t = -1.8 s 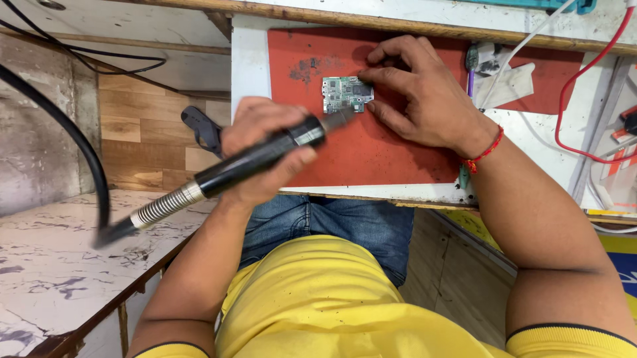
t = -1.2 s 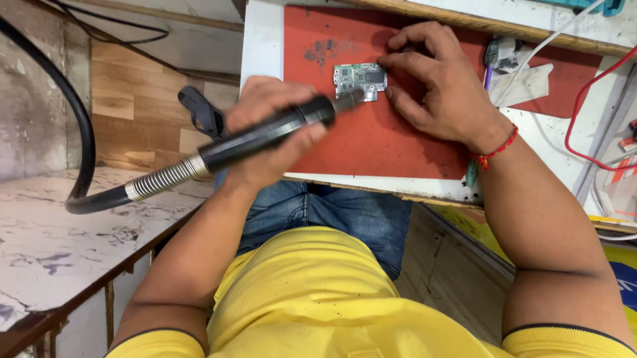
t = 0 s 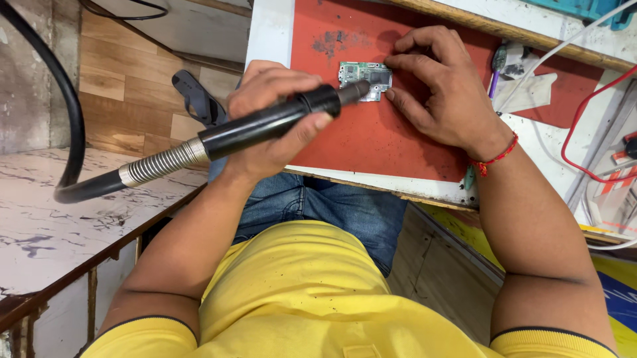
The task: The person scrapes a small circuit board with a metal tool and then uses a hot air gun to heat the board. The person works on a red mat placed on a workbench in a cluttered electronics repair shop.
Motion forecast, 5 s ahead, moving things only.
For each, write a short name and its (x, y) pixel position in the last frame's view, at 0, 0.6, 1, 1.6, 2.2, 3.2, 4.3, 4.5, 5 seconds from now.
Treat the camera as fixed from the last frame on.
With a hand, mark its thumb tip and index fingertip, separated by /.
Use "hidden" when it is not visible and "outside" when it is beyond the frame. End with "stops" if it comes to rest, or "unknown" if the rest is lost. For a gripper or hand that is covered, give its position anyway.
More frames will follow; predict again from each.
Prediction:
black hot air gun: (261, 125) (257, 121) (266, 130) (274, 126) (273, 131) (268, 121) (269, 136) stops
left hand: (323, 112)/(308, 78) (323, 109)/(306, 75) (329, 119)/(314, 83) (340, 127)/(323, 82) (335, 127)/(322, 87) (335, 121)/(318, 83) (333, 124)/(316, 86) (332, 127)/(318, 89) (335, 138)/(324, 98)

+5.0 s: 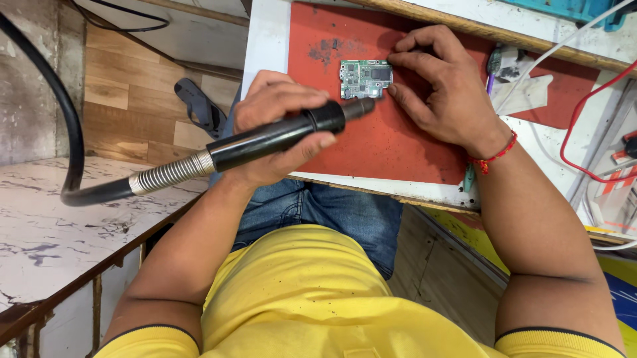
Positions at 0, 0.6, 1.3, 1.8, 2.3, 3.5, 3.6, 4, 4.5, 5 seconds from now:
black hot air gun: (267, 139) (269, 138) (272, 136) (256, 132) (254, 123) (257, 131) (261, 139) (269, 138) (266, 139) (262, 136)
small green circuit board: (365, 79) (368, 82) (367, 80) (368, 80) (368, 77) (368, 94) (366, 91) (365, 89) (366, 80) (370, 80)
left hand: (334, 141)/(323, 102) (334, 136)/(323, 99) (335, 133)/(323, 98) (321, 120)/(305, 88) (320, 115)/(306, 84) (331, 131)/(312, 89) (329, 131)/(312, 90) (332, 135)/(320, 92) (331, 129)/(313, 87) (325, 125)/(311, 88)
right hand: (393, 86)/(394, 62) (396, 88)/(394, 62) (395, 88)/(393, 61) (395, 87)/(397, 61) (382, 102)/(384, 58) (390, 111)/(384, 71) (397, 103)/(387, 67) (395, 98)/(390, 67) (393, 92)/(398, 64) (383, 103)/(384, 59)

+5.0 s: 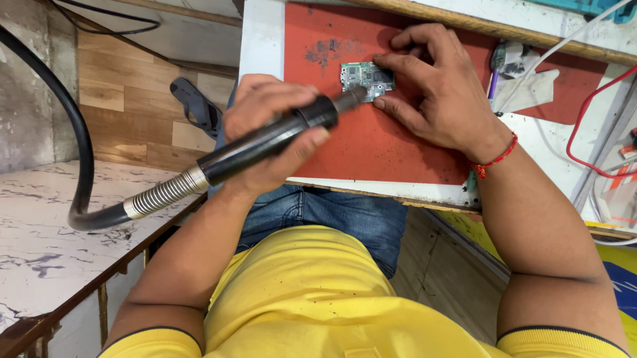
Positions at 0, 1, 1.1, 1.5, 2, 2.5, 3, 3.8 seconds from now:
black hot air gun: (259, 144) (249, 134) (258, 146) (247, 135) (253, 131) (261, 136) (256, 134) (269, 146)
right hand: (382, 104)/(381, 60) (386, 102)/(389, 61) (386, 103)/(389, 61) (389, 108)/(387, 66) (395, 115)/(386, 72) (394, 104)/(391, 70) (398, 94)/(393, 61) (399, 99)/(389, 67)

